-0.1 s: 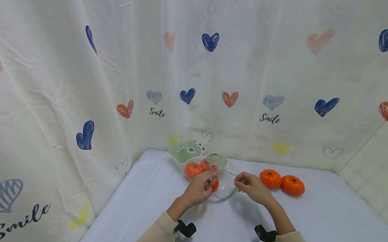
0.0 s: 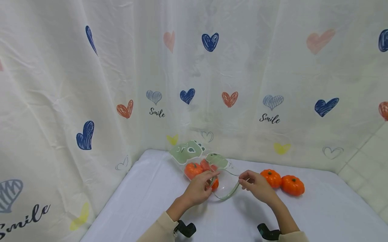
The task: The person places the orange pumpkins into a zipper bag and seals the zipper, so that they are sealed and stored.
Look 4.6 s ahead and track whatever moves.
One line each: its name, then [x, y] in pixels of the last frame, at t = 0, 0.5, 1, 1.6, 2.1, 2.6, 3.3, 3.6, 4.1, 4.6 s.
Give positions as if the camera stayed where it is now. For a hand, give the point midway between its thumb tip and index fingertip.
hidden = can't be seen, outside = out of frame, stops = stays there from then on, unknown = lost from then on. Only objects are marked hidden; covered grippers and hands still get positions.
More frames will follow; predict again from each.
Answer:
small orange pumpkin: [271, 179] [271, 179] [271, 179] [267, 177] [264, 177] [263, 179] [266, 182] [265, 181] [264, 177] [257, 177]
right hand: [244, 181] [269, 171] [279, 172] [274, 173] [272, 176] [272, 178] [273, 181] [274, 181] [272, 177] [266, 178]

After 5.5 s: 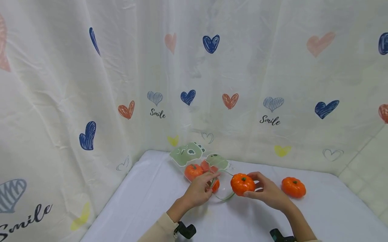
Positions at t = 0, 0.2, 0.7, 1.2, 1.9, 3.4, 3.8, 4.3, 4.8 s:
small orange pumpkin: [243, 184] [240, 186] [236, 188] [234, 187] [233, 184] [228, 186] [227, 185] [224, 179] [224, 179]
right hand: [251, 185] [247, 186] [243, 189] [241, 187] [241, 185] [240, 193] [239, 193] [235, 190] [253, 182]

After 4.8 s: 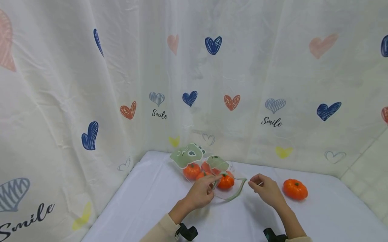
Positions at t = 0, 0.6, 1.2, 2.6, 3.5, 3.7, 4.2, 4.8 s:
small orange pumpkin: [295, 190] [295, 190] [295, 190] [296, 191] [295, 191] [295, 191] [295, 191] [285, 189]
right hand: [255, 183] [289, 176] [305, 182] [303, 191] [304, 192] [304, 192] [304, 192] [294, 188]

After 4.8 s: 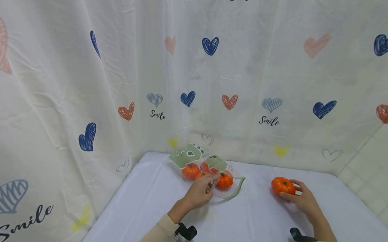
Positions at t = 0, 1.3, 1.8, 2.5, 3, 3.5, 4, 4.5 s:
small orange pumpkin: [283, 187] [260, 175] [251, 179] [242, 187] [238, 191] [232, 193] [229, 192] [227, 190]
right hand: [292, 186] [268, 176] [258, 180] [249, 186] [244, 191] [240, 194] [238, 193] [240, 196]

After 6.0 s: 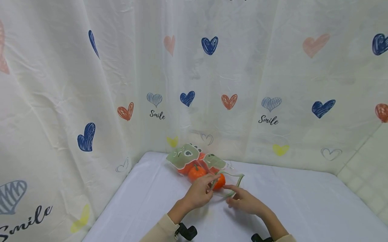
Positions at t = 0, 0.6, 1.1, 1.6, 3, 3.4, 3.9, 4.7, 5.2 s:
left hand: [222, 183] [223, 185] [224, 188] [226, 195] [214, 201] [218, 198] [218, 190] [218, 188] [220, 191]
right hand: [230, 195] [241, 184] [240, 180] [243, 179] [240, 195] [234, 202] [229, 198] [230, 191] [228, 193]

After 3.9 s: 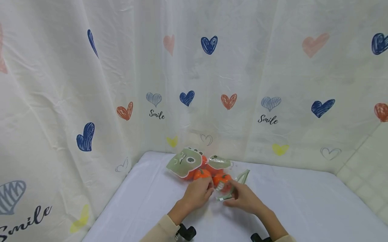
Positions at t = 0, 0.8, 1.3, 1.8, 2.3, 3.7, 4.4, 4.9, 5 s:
left hand: [218, 190] [218, 188] [220, 191] [221, 189] [221, 188] [220, 185] [218, 184] [216, 182] [216, 181]
right hand: [229, 197] [230, 191] [228, 192] [231, 190] [232, 190] [237, 190] [241, 191] [244, 190] [244, 189]

